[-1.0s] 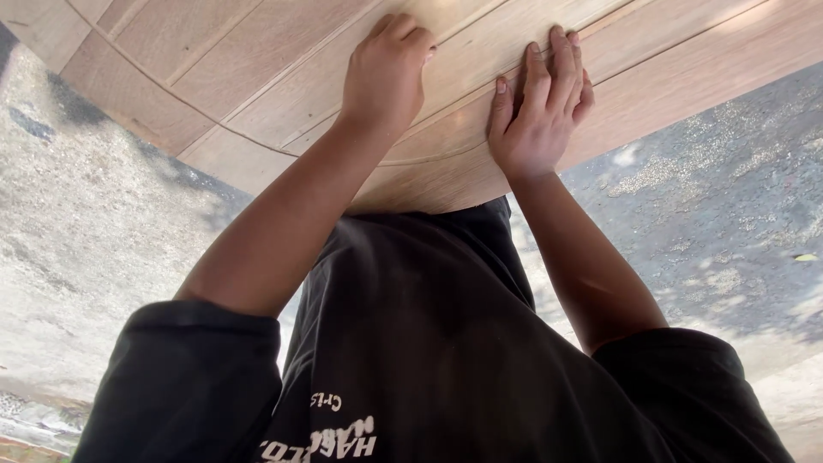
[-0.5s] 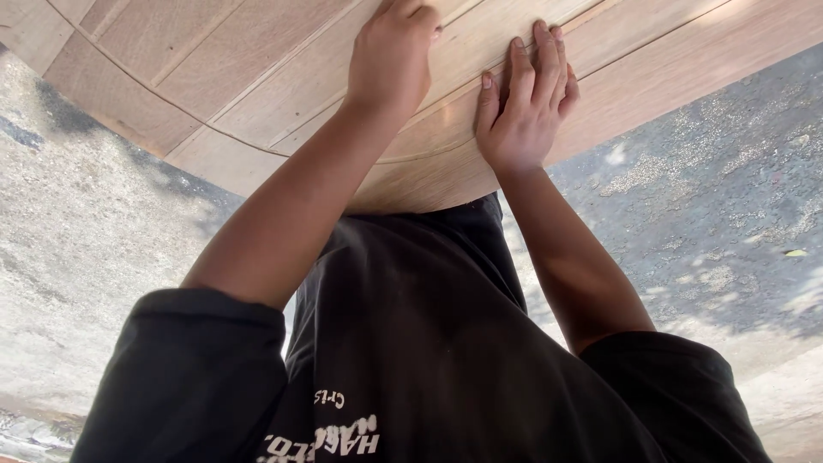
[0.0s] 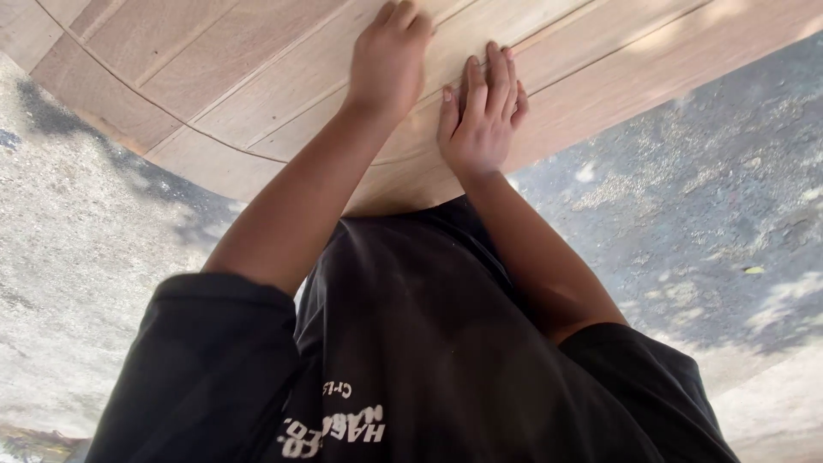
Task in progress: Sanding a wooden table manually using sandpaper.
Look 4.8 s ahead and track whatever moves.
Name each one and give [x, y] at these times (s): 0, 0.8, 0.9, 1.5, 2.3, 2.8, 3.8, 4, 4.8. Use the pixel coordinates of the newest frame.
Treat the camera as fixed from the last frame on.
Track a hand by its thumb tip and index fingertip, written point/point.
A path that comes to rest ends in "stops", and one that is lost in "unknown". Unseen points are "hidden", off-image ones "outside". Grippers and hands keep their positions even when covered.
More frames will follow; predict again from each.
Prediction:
small piece of sandpaper: [430, 27] [349, 92] [378, 80] [389, 67] [390, 58] [390, 52] [387, 60] [387, 61] [475, 20]
left hand: [418, 44]/[428, 34] [344, 99]/[350, 95] [371, 85]/[375, 82] [379, 79]/[387, 79] [399, 54]/[405, 48] [382, 65]/[388, 65] [399, 61]/[407, 51] [376, 78]/[387, 69] [453, 35]/[467, 36]
right hand: [452, 90]/[476, 63] [530, 77]/[556, 48] [531, 77]/[557, 49] [531, 76]/[555, 49] [537, 69]/[564, 40] [536, 70]/[560, 43] stops

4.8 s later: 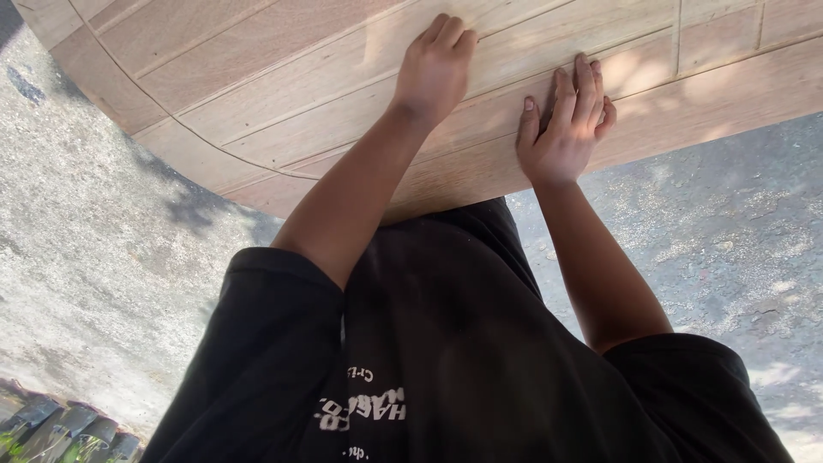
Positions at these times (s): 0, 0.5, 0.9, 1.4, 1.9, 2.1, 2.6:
small piece of sandpaper: [473, 36] [459, 43] [448, 48] [434, 54] [455, 58] [431, 75] [477, 60]
left hand: [451, 48]/[463, 52] [493, 34]/[503, 33] [492, 32]/[496, 40] [430, 64]/[433, 69] [432, 69]/[444, 72] [422, 80]/[434, 80] [467, 62]/[480, 66]
right hand: [531, 96]/[557, 71] [530, 96]/[557, 72] [529, 98]/[557, 72] [533, 98]/[561, 74] [531, 113]/[559, 88] stops

